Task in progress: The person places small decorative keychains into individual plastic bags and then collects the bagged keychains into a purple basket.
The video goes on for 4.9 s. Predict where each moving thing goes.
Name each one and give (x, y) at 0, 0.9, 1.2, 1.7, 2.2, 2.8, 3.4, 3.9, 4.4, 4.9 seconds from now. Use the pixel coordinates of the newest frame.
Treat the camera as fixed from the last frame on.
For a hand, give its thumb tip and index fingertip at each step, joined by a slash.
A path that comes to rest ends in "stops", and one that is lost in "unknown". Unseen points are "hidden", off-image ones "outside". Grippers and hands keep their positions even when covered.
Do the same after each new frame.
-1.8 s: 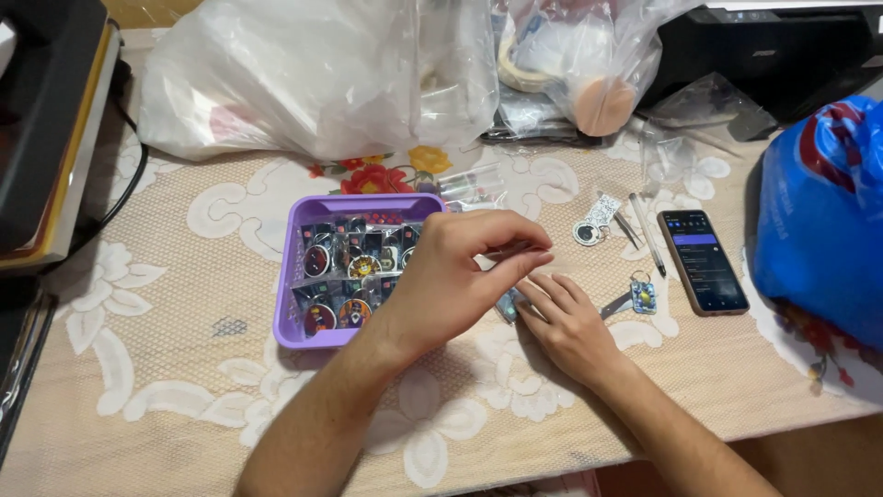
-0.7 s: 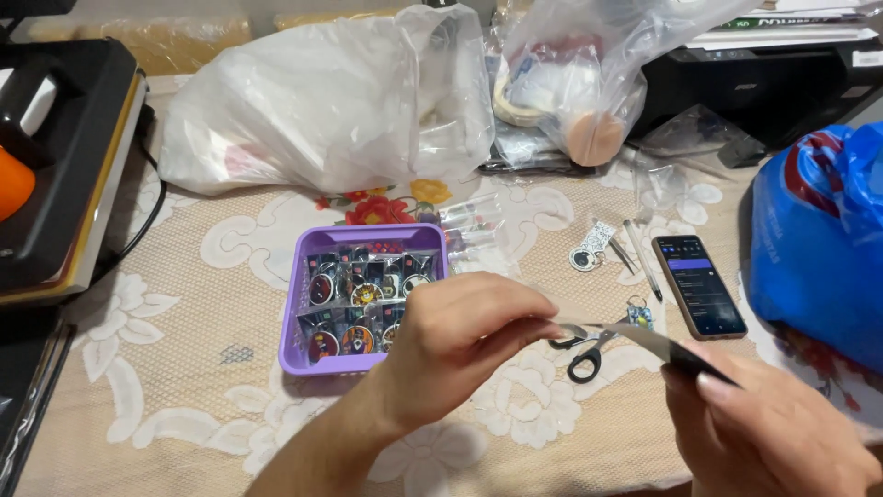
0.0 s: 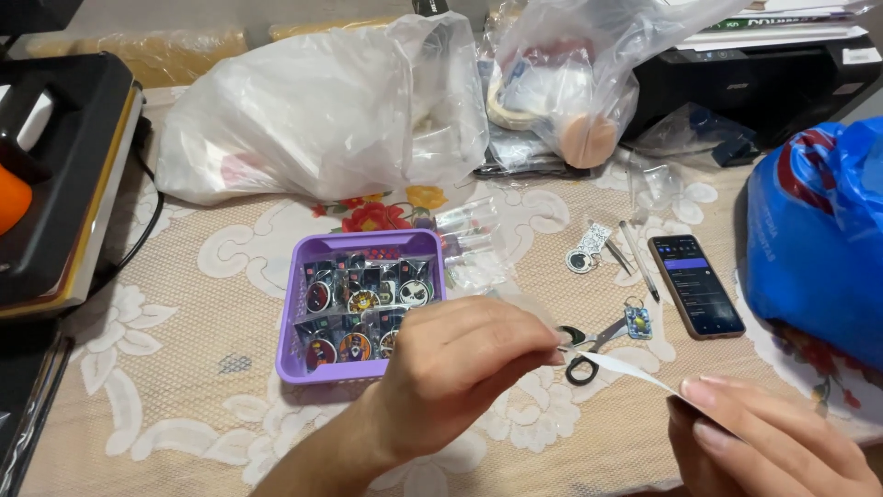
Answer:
dark printed card: (651, 382) (657, 428) (665, 432) (627, 397) (541, 335) (535, 324) (525, 331) (526, 329) (509, 298) (499, 290)
small clear plastic bag: (568, 351) (567, 355) (572, 360) (582, 362) (541, 334) (544, 312) (524, 322) (518, 319) (510, 283) (496, 277)
round black and white keychain: (579, 261) (579, 261) (579, 261) (579, 261) (579, 261) (579, 261) (577, 264) (575, 269) (567, 270) (556, 271)
left hand: (555, 360)/(553, 345) (560, 391)/(574, 368) (570, 401)/(578, 381) (574, 392)/(587, 371) (566, 362)/(563, 307) (532, 324)/(544, 278) (525, 333)/(526, 275) (528, 325)/(531, 235) (504, 272)/(500, 275) (471, 248)/(461, 235)
right hand: (668, 418)/(700, 419) (701, 462)/(707, 422) (691, 466)/(710, 421) (651, 436)/(673, 424) (573, 361)/(568, 335) (572, 309)/(584, 306) (576, 260)/(584, 246) (574, 272)/(577, 275) (552, 280)/(516, 276) (507, 287)/(520, 300)

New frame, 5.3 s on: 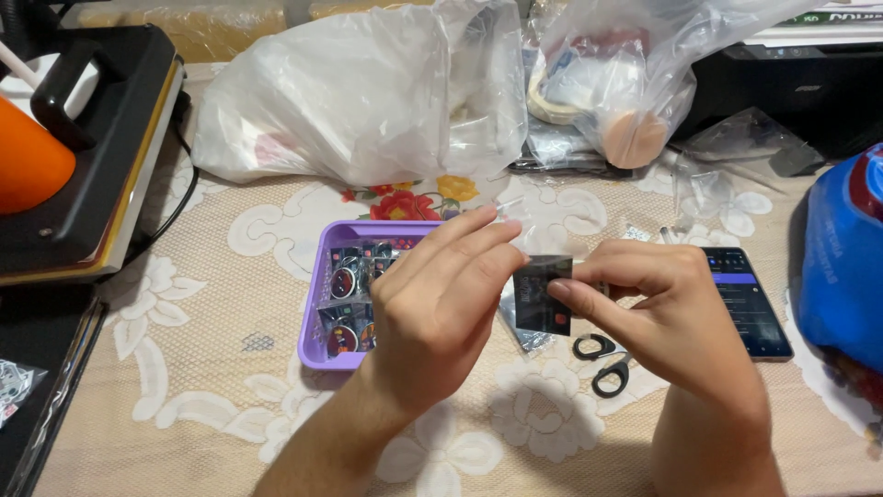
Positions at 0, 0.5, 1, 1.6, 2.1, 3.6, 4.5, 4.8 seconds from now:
dark printed card: (542, 294) (532, 300) (525, 333) (512, 352) (520, 355) (514, 348) (555, 278) (586, 323)
small clear plastic bag: (541, 280) (542, 285) (535, 316) (524, 339) (530, 343) (529, 334) (570, 279) (590, 310)
round black and white keychain: (586, 276) (620, 252) (580, 304) (575, 300) (573, 314) (537, 328) (565, 274) (583, 315)
left hand: (496, 262)/(517, 255) (532, 284)/(524, 280) (547, 308)/(531, 304) (553, 314)/(531, 304) (557, 315)/(539, 307) (552, 314)/(536, 307) (550, 330)/(526, 204) (573, 347)/(571, 230)
right hand: (554, 288)/(566, 299) (612, 285)/(596, 254) (583, 318)/(595, 288) (578, 316)/(602, 285) (573, 340)/(575, 284) (572, 314)/(570, 259) (618, 269)/(631, 273) (633, 284)/(673, 269)

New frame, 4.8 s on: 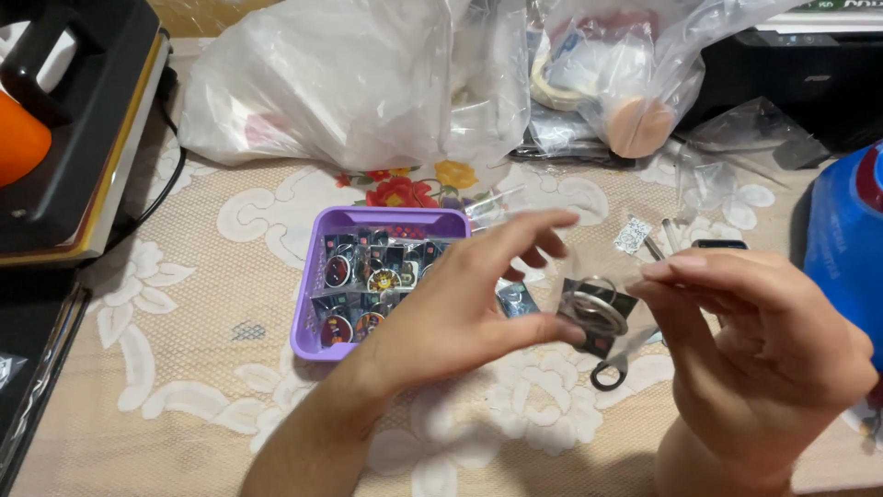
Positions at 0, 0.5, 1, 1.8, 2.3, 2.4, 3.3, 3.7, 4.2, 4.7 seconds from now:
dark printed card: (593, 316) (585, 346) (569, 323) (575, 344) (578, 351) (580, 354) (598, 379) (600, 361) (592, 312) (582, 310)
small clear plastic bag: (597, 302) (600, 346) (595, 325) (594, 350) (598, 356) (598, 358) (624, 373) (632, 364) (599, 309) (586, 310)
round black and white keychain: (593, 308) (613, 365) (602, 336) (600, 364) (595, 370) (601, 372) (651, 396) (625, 363) (596, 326) (582, 331)
left hand: (580, 340)/(580, 219) (617, 393)/(617, 349) (528, 325)/(553, 289) (627, 394)/(598, 354) (628, 410)/(596, 355) (629, 410)/(593, 355) (603, 433)/(634, 358) (599, 406)/(630, 333) (604, 369)/(616, 255) (591, 305)/(596, 276)
right hand: (643, 276)/(687, 261) (673, 333)/(674, 327) (703, 335)/(680, 316) (609, 387)/(618, 328) (631, 359)/(623, 352) (633, 358)/(634, 358) (685, 365)/(649, 370) (705, 357)/(665, 348) (651, 288)/(657, 286) (631, 293)/(669, 240)

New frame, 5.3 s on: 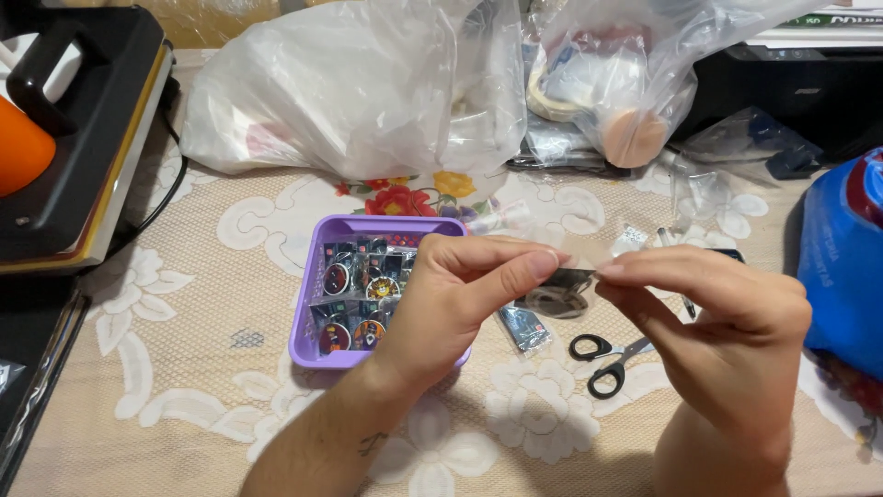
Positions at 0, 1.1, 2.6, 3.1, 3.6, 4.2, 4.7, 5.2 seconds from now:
dark printed card: (559, 287) (430, 300) hidden hidden hidden hidden hidden hidden
small clear plastic bag: (564, 279) (433, 302) hidden hidden hidden hidden hidden hidden
round black and white keychain: (557, 301) (433, 312) hidden hidden hidden hidden hidden hidden
small clear plastic bag: hidden hidden hidden hidden (514, 252) (537, 249) stops
left hand: (552, 263)/(568, 255) (422, 272)/(405, 239) (486, 293)/(492, 280) (484, 276)/(502, 243) (501, 278)/(514, 229) (546, 265)/(530, 236) (523, 254)/(529, 236) (531, 254)/(533, 231)
right hand: (600, 282)/(612, 272) (464, 288)/(468, 286) (562, 346)/(559, 337) (526, 296)/(523, 289) (520, 288)/(524, 261) (554, 255)/(560, 253) (538, 288)/(526, 270) (548, 268)/(549, 264)

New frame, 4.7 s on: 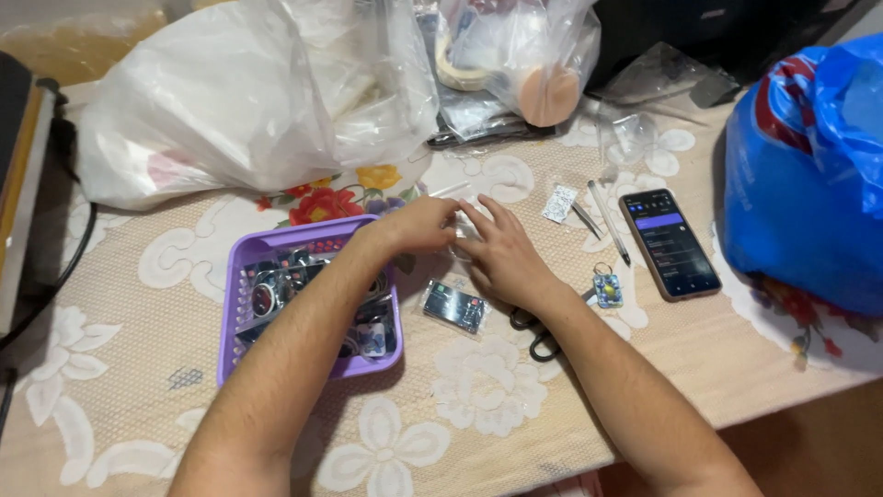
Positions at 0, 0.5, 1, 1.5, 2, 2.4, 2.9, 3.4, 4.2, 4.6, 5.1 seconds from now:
clear packet of printed cards: (454, 305) (454, 305) (454, 305) (454, 305) (471, 309) (461, 316) (458, 314) (379, 351) stops
small clear plastic bag: (462, 225) (466, 229) (471, 226) (429, 224) (458, 266) (475, 265) (471, 266) (451, 234) (368, 207) (399, 219) (438, 208)
dark printed card: hidden hidden hidden hidden hidden hidden (495, 347) (482, 51) (426, 149) (504, 131) (505, 60)
left hand: (455, 232)/(461, 212) (462, 230)/(464, 207) (482, 246)/(481, 218) (406, 245)/(408, 235) (444, 303)/(462, 294) (436, 323)/(460, 303) (453, 330)/(466, 289) (442, 257)/(430, 134) (362, 225)/(339, 259) (376, 236)/(358, 232) (382, 238)/(403, 220)
right hand: (470, 265)/(455, 249) (473, 243)/(473, 239) (491, 225)/(491, 217) (485, 332)/(488, 327) (481, 321)/(473, 310) (472, 328)/(472, 320) (524, 360)/(515, 359) (462, 226)/(518, 81) (379, 285)/(444, 211) (426, 288)/(539, 201) (452, 228)/(539, 114)

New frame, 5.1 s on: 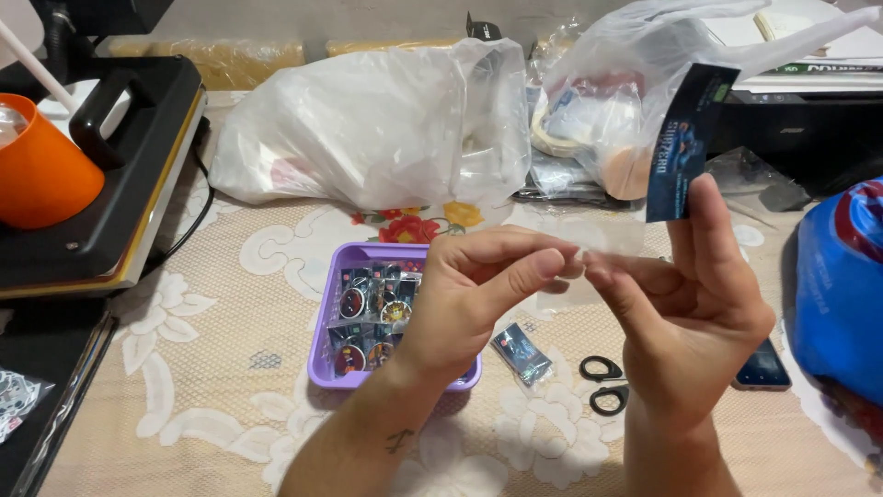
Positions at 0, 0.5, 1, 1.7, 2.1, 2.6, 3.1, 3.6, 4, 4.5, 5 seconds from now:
small clear plastic bag: (589, 248) (574, 260) (585, 291) (580, 303) (582, 279) (596, 304) (604, 307) (595, 272) (585, 274) (589, 278) (587, 283)
dark printed card: (686, 142) (765, 294) (686, 321) (807, 320) (719, 164) (788, 152) (775, 158) (709, 166) (689, 246) (683, 315) (633, 295)
left hand: (559, 262)/(574, 251) (554, 283)/(551, 276) (545, 299)/(554, 278) (558, 290)/(551, 280) (562, 287)/(546, 244) (564, 299)/(580, 310) (556, 318)/(580, 309) (565, 280)/(574, 265) (571, 288)/(568, 273) (574, 306)/(566, 278) (587, 304)/(582, 283)
right hand: (597, 268)/(705, 188) (749, 284)/(777, 281) (744, 331)/(830, 346) (816, 346)/(811, 354) (601, 303)/(730, 188) (652, 312)/(803, 185) (652, 294)/(794, 199) (621, 289)/(725, 190) (679, 264)/(724, 253) (680, 338)/(727, 341) (668, 322)/(658, 340)

